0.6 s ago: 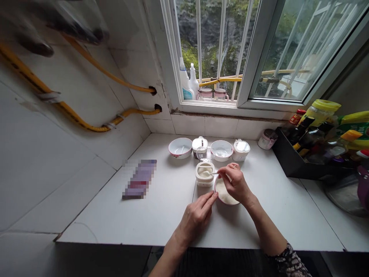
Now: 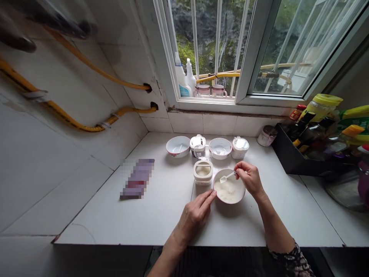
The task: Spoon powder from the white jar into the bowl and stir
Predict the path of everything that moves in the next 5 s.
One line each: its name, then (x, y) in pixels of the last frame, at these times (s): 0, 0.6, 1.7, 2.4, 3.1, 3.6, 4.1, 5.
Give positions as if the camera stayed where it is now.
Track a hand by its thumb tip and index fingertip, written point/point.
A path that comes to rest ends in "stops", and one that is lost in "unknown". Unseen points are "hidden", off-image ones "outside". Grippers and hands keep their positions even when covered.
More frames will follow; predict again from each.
small white plastic spoon: (228, 176) (228, 176) (213, 169) (225, 180) (227, 170) (209, 172) (224, 168) (227, 175)
right hand: (237, 170)/(234, 173) (237, 170)/(234, 172) (223, 170)/(218, 172) (232, 174)/(229, 176) (238, 166)/(236, 167) (220, 172)/(213, 175) (235, 165)/(234, 165) (238, 169)/(235, 170)

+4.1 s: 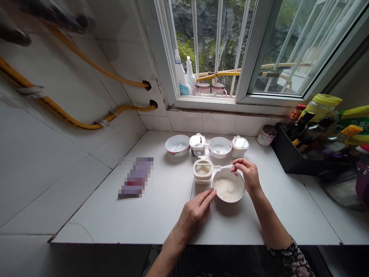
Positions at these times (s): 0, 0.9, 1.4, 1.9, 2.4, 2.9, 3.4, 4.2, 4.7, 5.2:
small white plastic spoon: (224, 167) (227, 175) (218, 166) (214, 167) (226, 181) (228, 177) (228, 173) (209, 169) (211, 169) (228, 175)
right hand: (236, 164)/(234, 165) (238, 168)/(235, 169) (228, 162)/(227, 163) (225, 168)/(220, 170) (233, 174)/(231, 178) (237, 170)/(234, 171) (238, 166)/(236, 168) (220, 171)/(213, 173) (223, 170)/(217, 172) (236, 169)/(233, 171)

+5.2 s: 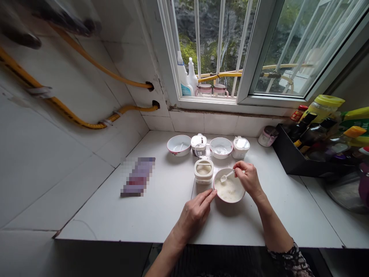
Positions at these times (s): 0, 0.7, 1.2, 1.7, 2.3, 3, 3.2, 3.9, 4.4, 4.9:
small white plastic spoon: (228, 175) (229, 173) (211, 169) (228, 173) (228, 177) (227, 169) (218, 164) (228, 173) stops
right hand: (236, 169)/(233, 172) (239, 167)/(237, 168) (222, 170)/(217, 172) (238, 168)/(234, 170) (237, 170)/(233, 172) (237, 164)/(235, 165) (228, 163)/(226, 163) (237, 167)/(235, 169) (234, 171)/(231, 172) (237, 168)/(235, 169)

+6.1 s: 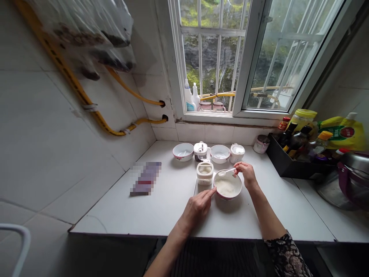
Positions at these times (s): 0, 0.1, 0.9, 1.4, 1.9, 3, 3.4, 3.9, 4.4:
small white plastic spoon: (228, 171) (227, 168) (218, 165) (225, 176) (225, 176) (215, 166) (226, 176) stops
right hand: (236, 166)/(235, 167) (235, 165)/(234, 166) (228, 163)/(226, 164) (232, 172)/(229, 173) (234, 170)/(230, 171) (224, 166)/(221, 167) (233, 171)/(230, 173) stops

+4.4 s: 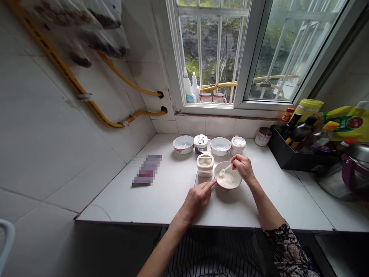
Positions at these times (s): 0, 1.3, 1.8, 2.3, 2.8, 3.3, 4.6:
small white plastic spoon: (226, 168) (227, 166) (218, 157) (215, 158) (223, 171) (227, 168) (224, 160)
right hand: (235, 163)/(231, 164) (236, 161)/(233, 162) (228, 155)/(227, 155) (224, 158)/(222, 159) (231, 166)/(228, 167) (235, 162)/(232, 163) (234, 157)/(232, 158)

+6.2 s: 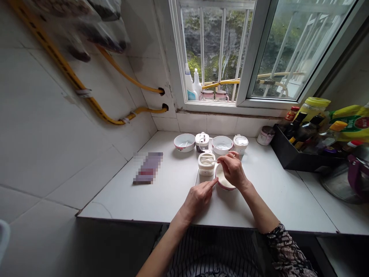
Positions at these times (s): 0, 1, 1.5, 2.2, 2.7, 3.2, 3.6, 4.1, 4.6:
small white plastic spoon: (213, 162) (229, 167) (230, 164) (217, 156) (225, 171) (229, 166) (223, 158) (217, 158) (229, 170)
right hand: (221, 160)/(218, 162) (238, 162)/(234, 162) (239, 159)/(237, 160) (227, 156)/(226, 156) (233, 165)/(229, 167) (238, 161)/(235, 161) (232, 155)/(231, 155) (226, 158)/(224, 159) (235, 164)/(232, 166)

